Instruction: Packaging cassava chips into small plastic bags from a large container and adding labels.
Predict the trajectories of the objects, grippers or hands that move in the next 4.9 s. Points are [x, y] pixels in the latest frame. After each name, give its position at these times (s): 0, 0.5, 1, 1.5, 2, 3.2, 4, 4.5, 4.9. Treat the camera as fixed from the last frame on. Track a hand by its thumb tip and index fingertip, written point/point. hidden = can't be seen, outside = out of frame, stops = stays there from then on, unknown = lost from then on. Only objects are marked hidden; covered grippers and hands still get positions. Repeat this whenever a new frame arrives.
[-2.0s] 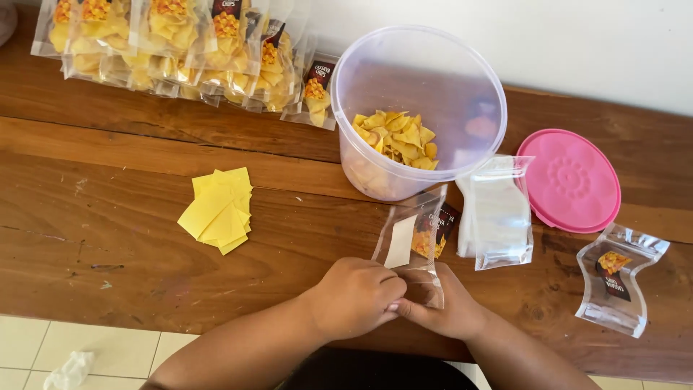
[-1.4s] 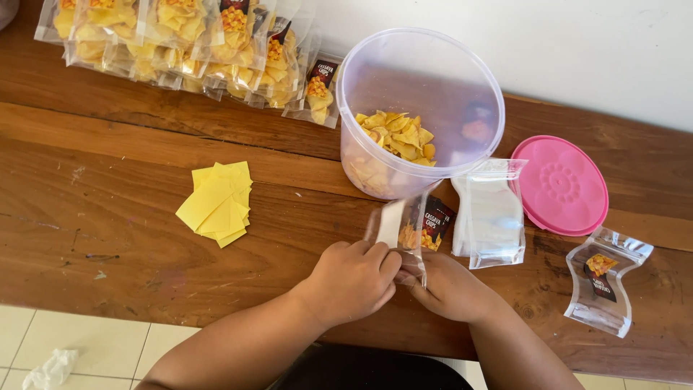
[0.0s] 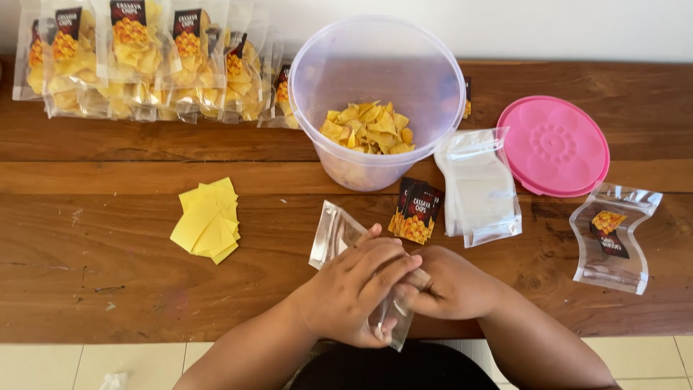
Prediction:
clear zip pouch with cassava chips label: [361, 271] [372, 283] [374, 287] [401, 249] [403, 252] [378, 282] [327, 244] stops
left hand: [392, 312]/[416, 261] [397, 317]/[409, 243] [386, 308]/[406, 255] [370, 268]/[390, 220] [400, 299]/[393, 203] [403, 304]/[422, 224] [339, 249]/[364, 188] [346, 252]/[366, 193] [338, 252]/[361, 192]
right hand: [394, 294]/[410, 300] [386, 320]/[383, 284] [387, 302]/[392, 299] [429, 263]/[413, 272] [419, 263]/[422, 270] [404, 300]/[379, 268] [323, 151]/[319, 138] [331, 184]/[328, 174] [352, 161]/[344, 165]

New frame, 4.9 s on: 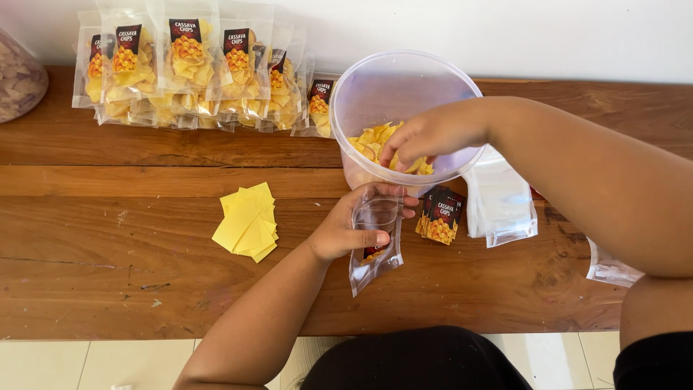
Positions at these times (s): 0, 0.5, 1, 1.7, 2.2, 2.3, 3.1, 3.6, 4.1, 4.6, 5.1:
clear zip pouch with cassava chips label: [376, 235] [376, 245] [370, 258] [372, 264] [369, 263] [368, 262] [360, 238] [360, 236] [359, 243] [365, 249] [367, 250]
pinch of yellow cassava chips: hidden hidden [402, 153] [393, 207] [380, 218] [380, 224] hidden hidden hidden hidden hidden
left hand: [388, 245]/[403, 193] [386, 246]/[406, 193] [372, 258]/[413, 220] [369, 261]/[416, 229] [367, 264]/[416, 226] [365, 265]/[415, 237] [355, 236]/[398, 197] [361, 235]/[400, 200] [361, 235]/[401, 204] [371, 246]/[407, 212] [372, 249]/[408, 212]
right hand: [397, 165]/[384, 170] [409, 171]/[399, 161] [406, 158]/[399, 152] [398, 204]/[392, 213] [384, 232]/[374, 225] [380, 238]/[374, 229] [408, 189]/[402, 188] [407, 202]/[386, 202] [408, 204]/[390, 203] [424, 179]/[403, 182] [405, 190]/[394, 181]

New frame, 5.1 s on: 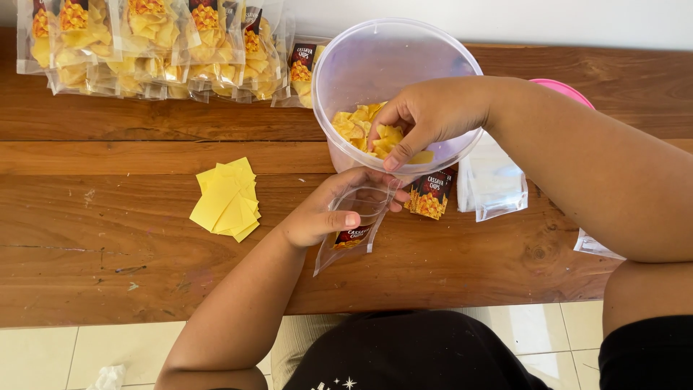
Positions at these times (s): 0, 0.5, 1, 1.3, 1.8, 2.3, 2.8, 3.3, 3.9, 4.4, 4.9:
clear zip pouch with cassava chips label: [353, 226] [355, 226] [359, 243] [363, 242] [361, 245] [358, 246] [357, 244] [354, 232] [363, 227] [368, 225] [415, 226]
pinch of yellow cassava chips: [388, 139] [391, 137] [392, 101] [397, 84] [367, 184] [366, 190] [370, 184] [398, 100] [407, 118] [411, 96] [425, 99]
left hand: [358, 226]/[397, 186] [355, 228]/[399, 188] [350, 227]/[400, 201] [365, 242]/[404, 205] [356, 240]/[403, 196] [349, 227]/[406, 202] [349, 236]/[391, 218] [367, 246]/[382, 215] [349, 252]/[404, 196] [371, 261]/[405, 207] [407, 251]/[462, 219]
right hand: [394, 163]/[382, 153] [398, 157]/[383, 146] [384, 128]/[376, 113] [384, 101]/[376, 83] [361, 201]/[346, 192] [364, 206]/[350, 199] [358, 203]/[353, 195] [380, 120]/[375, 106] [405, 141]/[402, 115] [401, 117]/[400, 92] [412, 119]/[413, 91]

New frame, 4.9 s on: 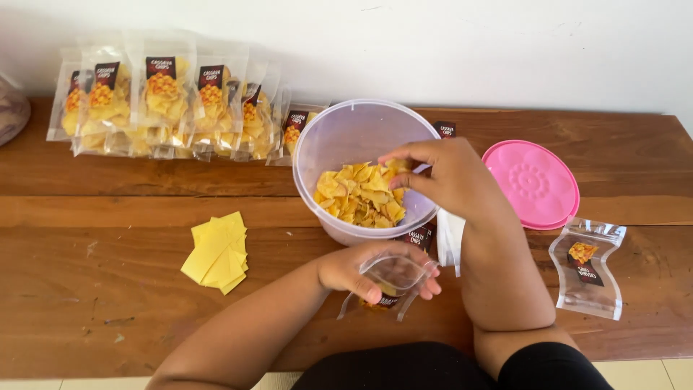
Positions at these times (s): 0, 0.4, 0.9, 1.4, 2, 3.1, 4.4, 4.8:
clear zip pouch with cassava chips label: [388, 284] [378, 274] [375, 274] [372, 273] [374, 274] [378, 278] [384, 290] [394, 298]
pinch of yellow cassava chips: [396, 167] [400, 177] [392, 242] [388, 252] [383, 257] hidden hidden hidden
left hand: [378, 310]/[434, 277] [365, 299]/[418, 264] [372, 301]/[415, 270] [373, 302]/[409, 272] [372, 298]/[405, 270] [375, 289]/[415, 263] [370, 313]/[426, 289] [382, 338]/[430, 299]
right hand: [385, 184]/[386, 159] [392, 194]/[391, 163] [388, 256]/[382, 240] [390, 264]/[385, 247] [396, 259]/[388, 255] [411, 341]/[386, 277] [402, 312]/[420, 305] [427, 281]/[402, 293]

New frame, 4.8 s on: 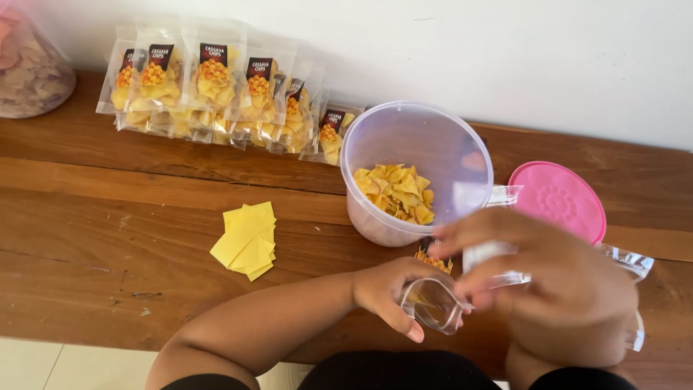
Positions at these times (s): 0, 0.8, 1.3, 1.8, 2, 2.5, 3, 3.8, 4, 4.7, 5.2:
clear zip pouch with cassava chips label: [432, 303] [433, 294] [431, 289] [421, 279] [418, 277] stops
pinch of yellow cassava chips: hidden hidden hidden [442, 169] [441, 178] [441, 241] [446, 261] [444, 254] [445, 252] [444, 245] hidden
left hand: [419, 342]/[467, 308] [417, 332]/[465, 298] [415, 323]/[464, 293] [405, 300]/[456, 282] [396, 292]/[453, 275] [405, 277]/[455, 266] [409, 281]/[455, 277] [407, 282]/[455, 277] [406, 279]/[456, 278] stops
right hand: [487, 288]/[458, 298] [369, 229]/[366, 222] [366, 225]/[377, 225] [440, 178]/[439, 163] [438, 186]/[442, 172] [441, 252]/[435, 244] [456, 260]/[447, 258] [452, 258]/[449, 258] [448, 254]/[439, 246] [448, 247]/[432, 239] [442, 261]/[447, 265]

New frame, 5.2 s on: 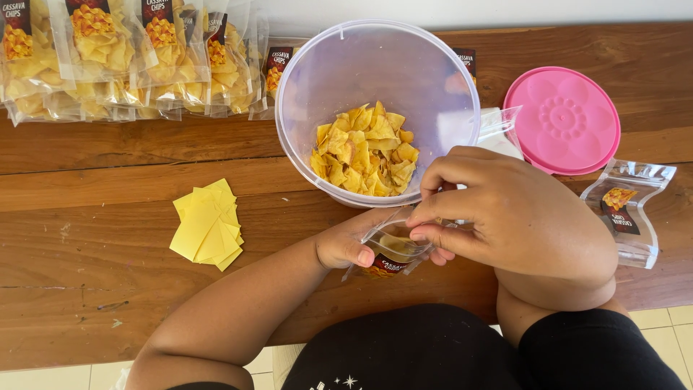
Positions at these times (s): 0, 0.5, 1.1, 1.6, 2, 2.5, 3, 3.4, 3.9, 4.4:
clear zip pouch with cassava chips label: [392, 247] [418, 277] [428, 299] [427, 300] [428, 294] [387, 271] [398, 248] [395, 259] [393, 257] [408, 264]
pinch of yellow cassava chips: hidden hidden hidden hidden hidden [350, 117] [429, 202] [396, 238] hidden hidden
left hand: [372, 260]/[437, 242] [392, 317]/[457, 274] [403, 337]/[459, 298] [403, 337]/[460, 298] [402, 332]/[459, 292] [377, 287]/[450, 253] [375, 266]/[435, 230] [380, 270]/[440, 237] [376, 262]/[439, 236] [406, 287]/[453, 228]
right hand: [418, 232]/[426, 233] [371, 176]/[358, 172] [360, 185]/[346, 185] [354, 185]/[356, 181] [350, 189]/[365, 182] [350, 131]/[335, 117] [430, 204]/[429, 194] [418, 236]/[409, 232] [419, 242]/[421, 247] [439, 262]/[458, 248]

